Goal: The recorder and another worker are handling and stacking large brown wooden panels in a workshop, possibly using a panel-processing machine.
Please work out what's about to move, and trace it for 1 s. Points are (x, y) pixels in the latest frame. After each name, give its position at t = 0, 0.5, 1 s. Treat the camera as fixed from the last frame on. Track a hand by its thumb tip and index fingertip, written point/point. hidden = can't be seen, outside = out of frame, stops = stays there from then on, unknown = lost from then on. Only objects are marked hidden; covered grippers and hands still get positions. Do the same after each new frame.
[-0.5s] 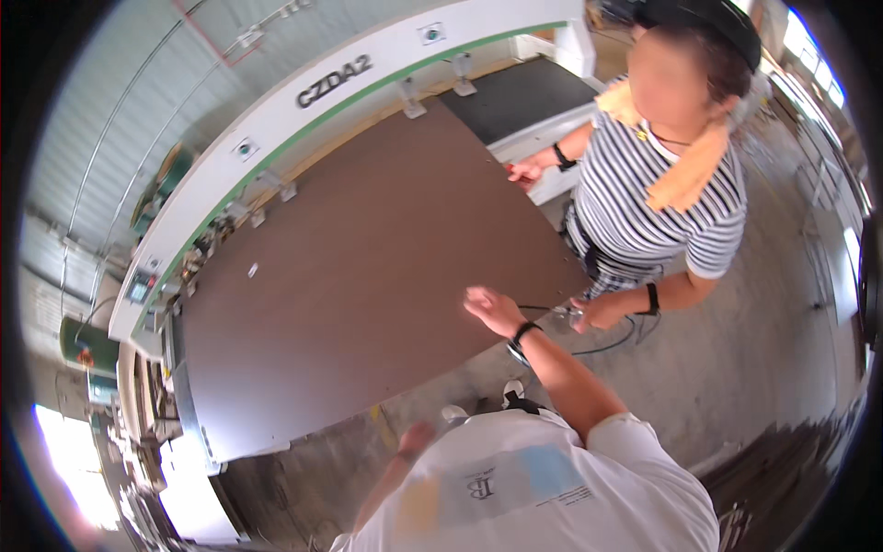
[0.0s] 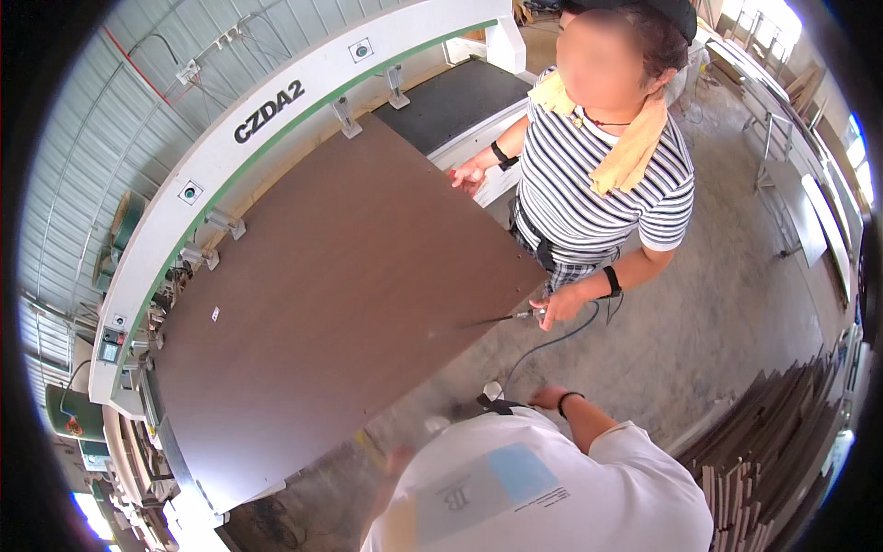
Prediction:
right hand: (529, 401)/(534, 400) (523, 415)/(521, 420) (519, 461)/(520, 458)

